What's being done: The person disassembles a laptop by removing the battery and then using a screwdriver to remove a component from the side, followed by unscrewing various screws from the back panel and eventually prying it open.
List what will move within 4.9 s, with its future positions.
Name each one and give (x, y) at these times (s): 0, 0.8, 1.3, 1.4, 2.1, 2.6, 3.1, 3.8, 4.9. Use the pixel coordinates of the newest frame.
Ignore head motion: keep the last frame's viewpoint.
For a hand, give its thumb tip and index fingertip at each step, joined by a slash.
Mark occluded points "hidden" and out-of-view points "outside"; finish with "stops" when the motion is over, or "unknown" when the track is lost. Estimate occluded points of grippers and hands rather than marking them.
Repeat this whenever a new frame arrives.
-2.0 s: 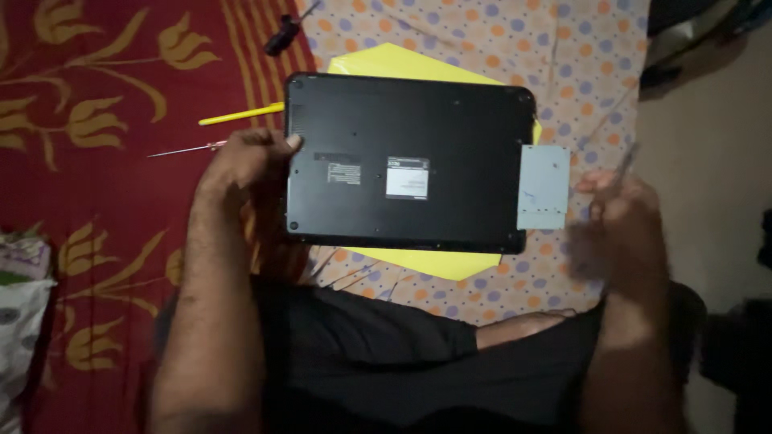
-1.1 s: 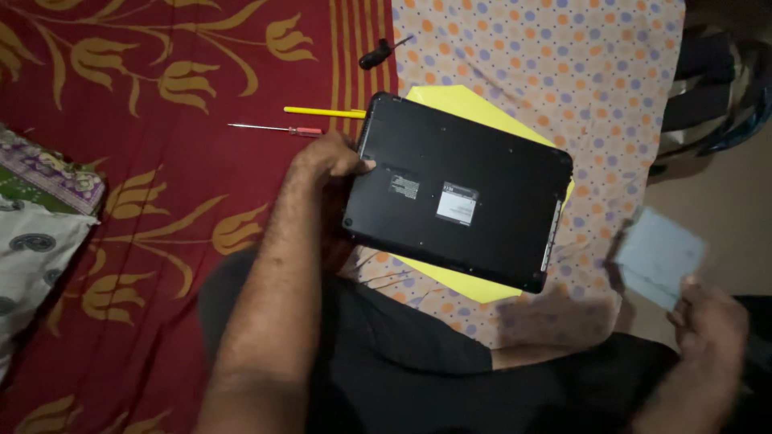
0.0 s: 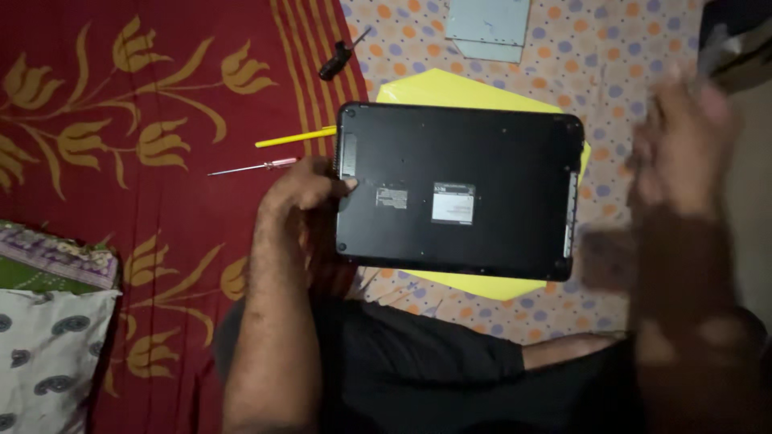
black laptop: (458, 190) (451, 172) (454, 176) (452, 177) (459, 180) (462, 202) (459, 203) (457, 208) (423, 214)
metal tweezers: (709, 58) hidden hidden hidden hidden (585, 260) (585, 253) hidden hidden
left hand: (351, 187)/(342, 171) (342, 175)/(344, 163) (343, 179)/(346, 168) (343, 179)/(346, 169) (353, 178)/(343, 171) (351, 184)/(340, 181) (350, 188)/(339, 187) (347, 180)/(339, 188) (321, 157)/(335, 154)
right hand: (665, 84)/(660, 104) (576, 199)/(580, 195) (574, 215)/(579, 206) (572, 224)/(579, 208) (565, 285)/(580, 244) (556, 279)/(574, 246) (559, 281)/(573, 247) (566, 243)/(566, 231) (338, 157)/(327, 152)

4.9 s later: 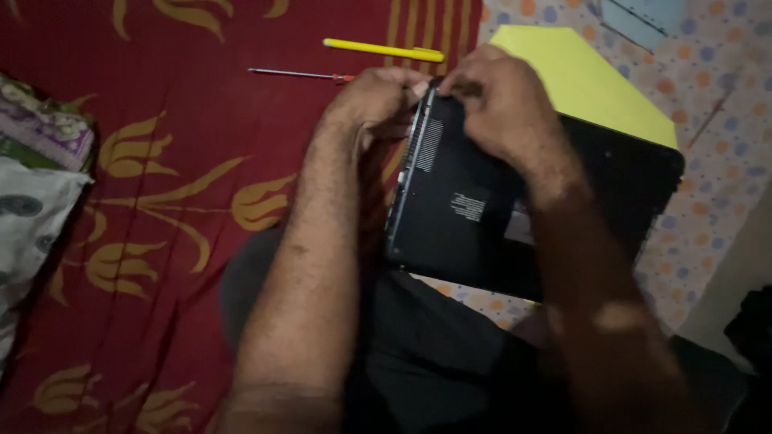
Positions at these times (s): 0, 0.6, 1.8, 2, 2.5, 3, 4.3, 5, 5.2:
black laptop: (525, 199) (537, 204) (533, 210) (540, 209) (536, 214) (525, 217) (538, 221) (538, 225) (535, 227)
metal tweezers: hidden hidden hidden hidden (617, 140) (605, 149) (717, 195) (590, 151) (529, 131)
left hand: (421, 81)/(435, 84) (425, 83)/(438, 87) (425, 89)/(441, 93) (432, 83)/(442, 97) (521, 149)/(515, 99) (527, 123)/(510, 111) (480, 101)/(473, 84) (472, 128)/(463, 101) (465, 137)/(461, 105)
right hand: (456, 95)/(444, 82) (498, 118)/(504, 81) (531, 119)/(533, 98) (571, 127)/(579, 108) (594, 174)/(594, 139) (586, 166)/(588, 148) (682, 201)/(677, 202) (577, 164)/(580, 137) (522, 147)/(518, 113)

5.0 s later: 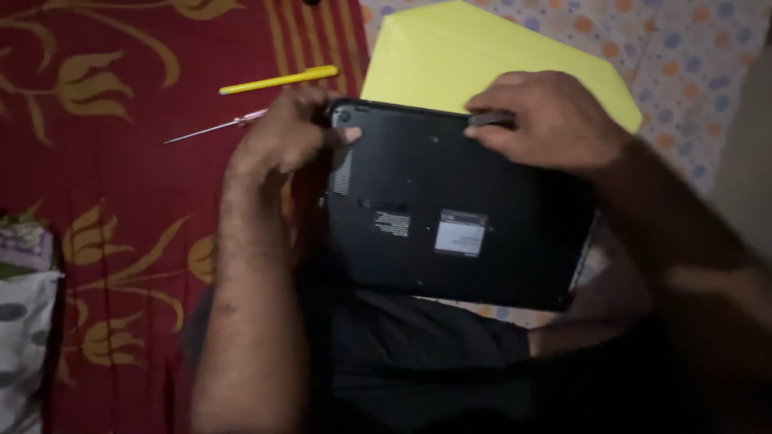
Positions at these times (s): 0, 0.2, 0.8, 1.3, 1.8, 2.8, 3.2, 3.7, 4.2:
black laptop: (458, 207) (454, 211) (450, 218) (445, 222) (450, 214) (424, 222) (462, 213) (476, 195) (492, 181)
long black laptop battery: hidden hidden (477, 129) (464, 120) (476, 100) (322, 41) (256, 16) stops
metal tweezers: (489, 119) (418, 118) (398, 109) (415, 100) (501, 109) hidden hidden hidden hidden
left hand: (360, 133)/(350, 107) (356, 144)/(350, 111) (362, 153)/(350, 114) (362, 146)/(348, 114) (363, 141)/(351, 103) (361, 147)/(345, 110) (367, 136)/(348, 100) (371, 153)/(348, 145) (378, 128)/(346, 148)
right hand: (478, 136)/(476, 107) (415, 137)/(404, 103) (412, 145)/(399, 106) (431, 129)/(416, 80) (524, 124)/(509, 86) unknown

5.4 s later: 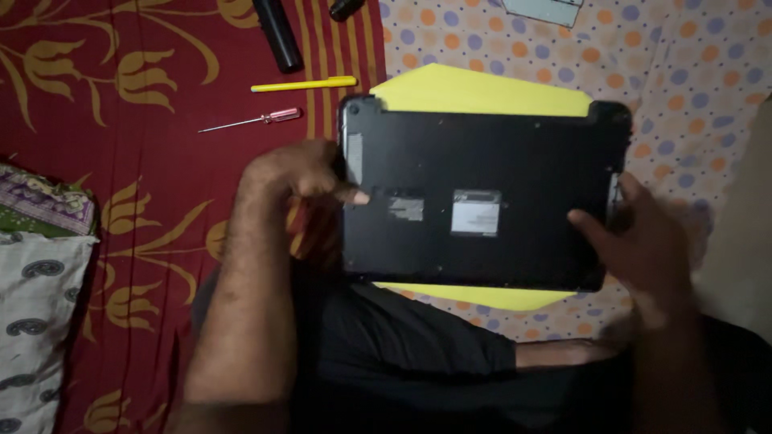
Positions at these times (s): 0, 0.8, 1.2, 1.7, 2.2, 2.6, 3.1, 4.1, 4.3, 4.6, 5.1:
black laptop: (480, 197) (492, 207) (493, 210) (483, 209) (477, 204) (474, 201) (470, 200) (474, 202) stops
left hand: (366, 200)/(350, 174) (352, 221)/(346, 199) (353, 221)/(350, 204) (327, 185)/(326, 187) (331, 179)/(325, 179) (333, 192)/(332, 188) (342, 181)/(344, 181) (344, 182)/(346, 172) (344, 134)/(344, 108) (342, 121)/(349, 104) (339, 124)/(350, 106)
right hand: (576, 216)/(611, 179) (597, 227)/(623, 195) (594, 231)/(601, 208) (601, 224)/(626, 195) (597, 219)/(607, 201) (594, 219)/(616, 192) (578, 218)/(592, 188) (581, 221)/(592, 194) (585, 223)/(602, 191) (587, 230)/(608, 202) (582, 228)/(618, 194)

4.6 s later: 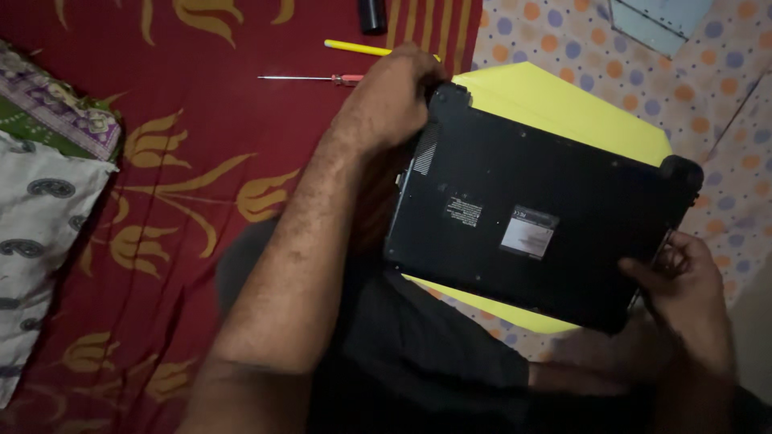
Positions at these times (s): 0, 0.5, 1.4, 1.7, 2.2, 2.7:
left hand: (430, 95)/(442, 77) (425, 96)/(442, 79) (424, 77)/(447, 71) (437, 76)/(445, 65) (484, 82)/(459, 66) (479, 88)/(462, 70)
right hand: (627, 262)/(653, 240) (624, 260)/(667, 234) (611, 272)/(657, 252) (613, 262)/(664, 234) (623, 248)/(655, 217) (663, 169)/(714, 148)

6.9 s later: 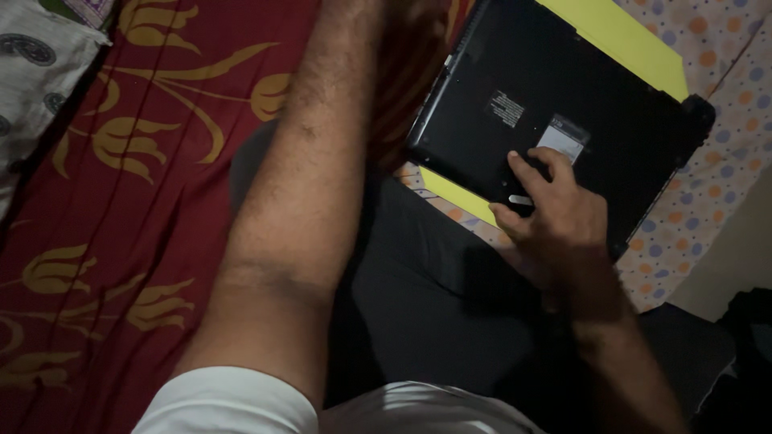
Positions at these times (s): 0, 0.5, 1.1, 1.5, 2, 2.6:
black laptop: (557, 127) (557, 127) (557, 127) (557, 127) (557, 127) (576, 129)
metal tweezers: (520, 200) (526, 174) (534, 143) (381, 51) (415, 28) hidden
right hand: (489, 219)/(507, 167) (548, 199)/(546, 170) (551, 166)/(535, 138) (412, 9)/outside outside (467, 134)/(471, 119)

